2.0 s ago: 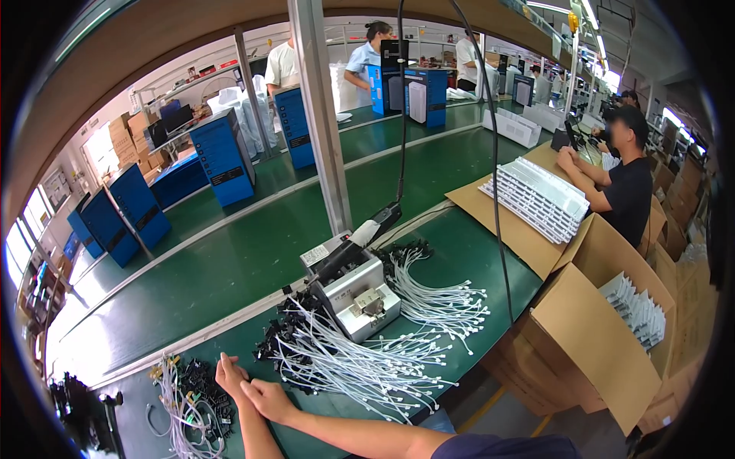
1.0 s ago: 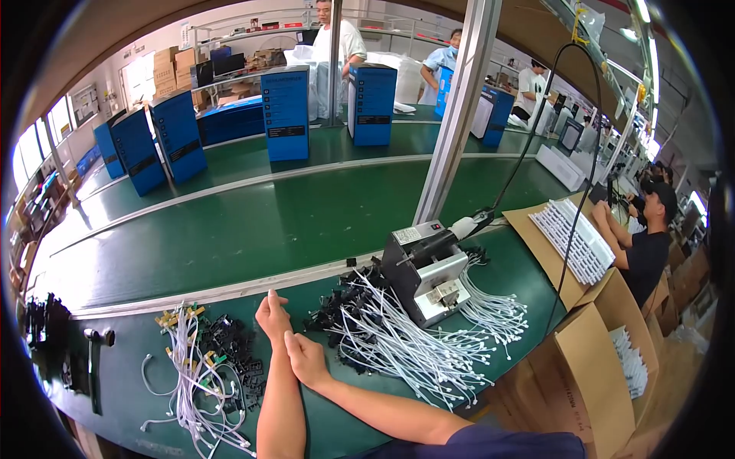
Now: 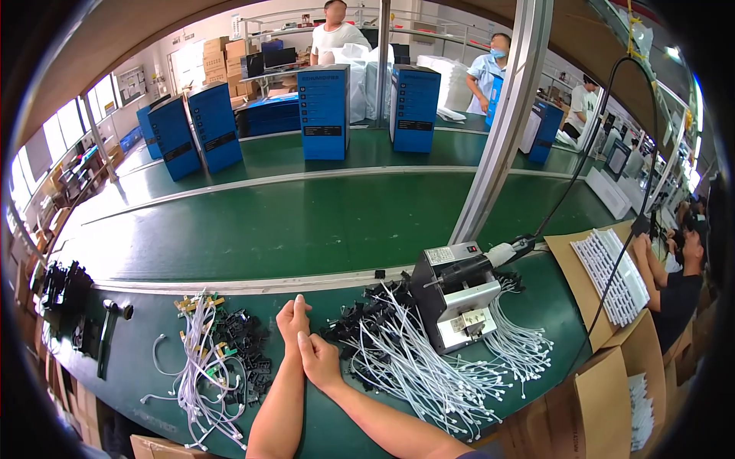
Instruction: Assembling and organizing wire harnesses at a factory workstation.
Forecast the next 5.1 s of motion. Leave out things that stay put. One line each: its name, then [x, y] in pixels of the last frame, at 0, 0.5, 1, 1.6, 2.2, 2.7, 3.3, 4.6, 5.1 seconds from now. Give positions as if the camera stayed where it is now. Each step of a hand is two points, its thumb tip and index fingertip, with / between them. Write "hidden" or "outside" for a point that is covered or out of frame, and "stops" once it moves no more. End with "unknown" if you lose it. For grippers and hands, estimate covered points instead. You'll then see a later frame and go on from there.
left hand: [298, 296]/[306, 310] [296, 296]/[304, 311] [294, 293]/[302, 310] [290, 292]/[298, 309] [288, 291]/[295, 307] [289, 292]/[297, 308] [296, 293]/[303, 310] [304, 293]/[310, 305] [285, 290]/[291, 304]

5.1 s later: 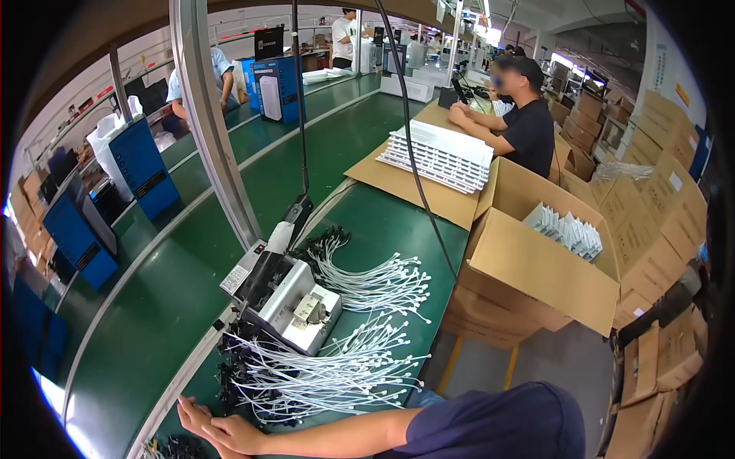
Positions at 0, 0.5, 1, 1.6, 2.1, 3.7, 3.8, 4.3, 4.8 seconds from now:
left hand: [177, 396]/[191, 403] [182, 399]/[191, 404] [188, 393]/[203, 396] [188, 388]/[203, 393] [186, 392]/[203, 398] stops

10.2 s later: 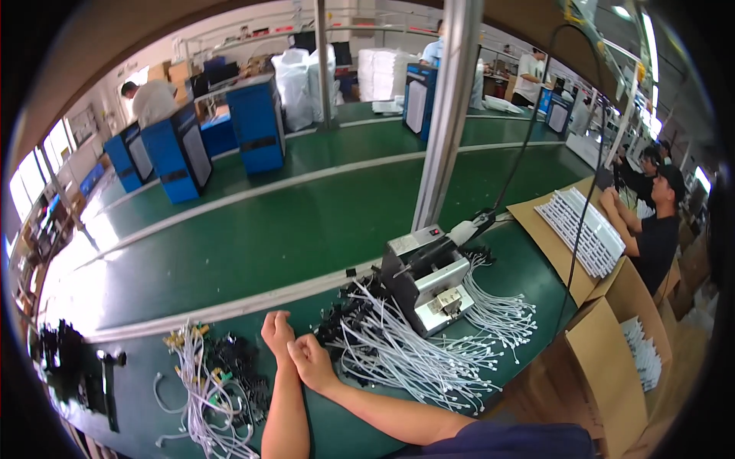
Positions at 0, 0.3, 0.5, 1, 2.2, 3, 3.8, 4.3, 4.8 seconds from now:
left hand: [278, 312]/[286, 316] [293, 293]/[299, 299] [290, 299]/[295, 314] [300, 306]/[307, 314] [264, 311]/[287, 319] [274, 304]/[291, 313] [277, 306]/[292, 311] [268, 310]/[282, 318] [271, 305]/[286, 313]
right hand: [289, 345]/[296, 346] [305, 330]/[312, 341] [317, 325]/[315, 337] [311, 339]/[316, 344] [286, 328]/[288, 337] [289, 321]/[293, 335] [293, 322]/[298, 338] [281, 327]/[283, 334] [283, 325]/[287, 331]

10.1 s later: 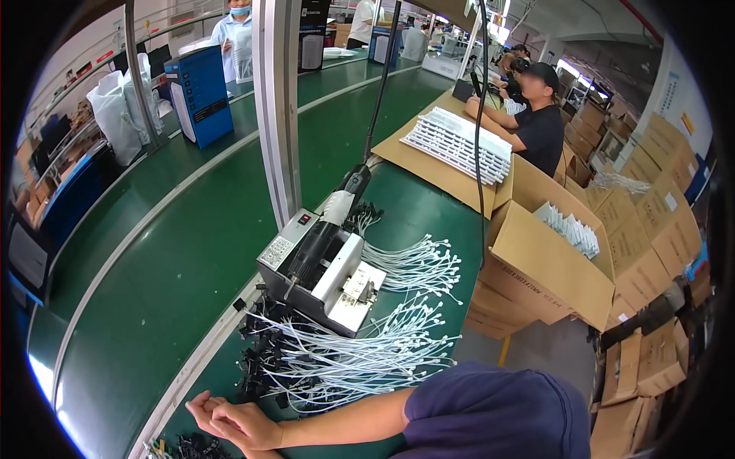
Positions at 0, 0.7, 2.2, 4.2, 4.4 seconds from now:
left hand: [189, 413]/[204, 398] [187, 411]/[202, 399] [194, 408]/[191, 395] [212, 412]/[194, 399] [211, 411]/[193, 398]
right hand: [217, 425]/[222, 421] [219, 423]/[225, 426] [215, 423]/[219, 425] [212, 421]/[203, 405] [215, 421]/[211, 412]

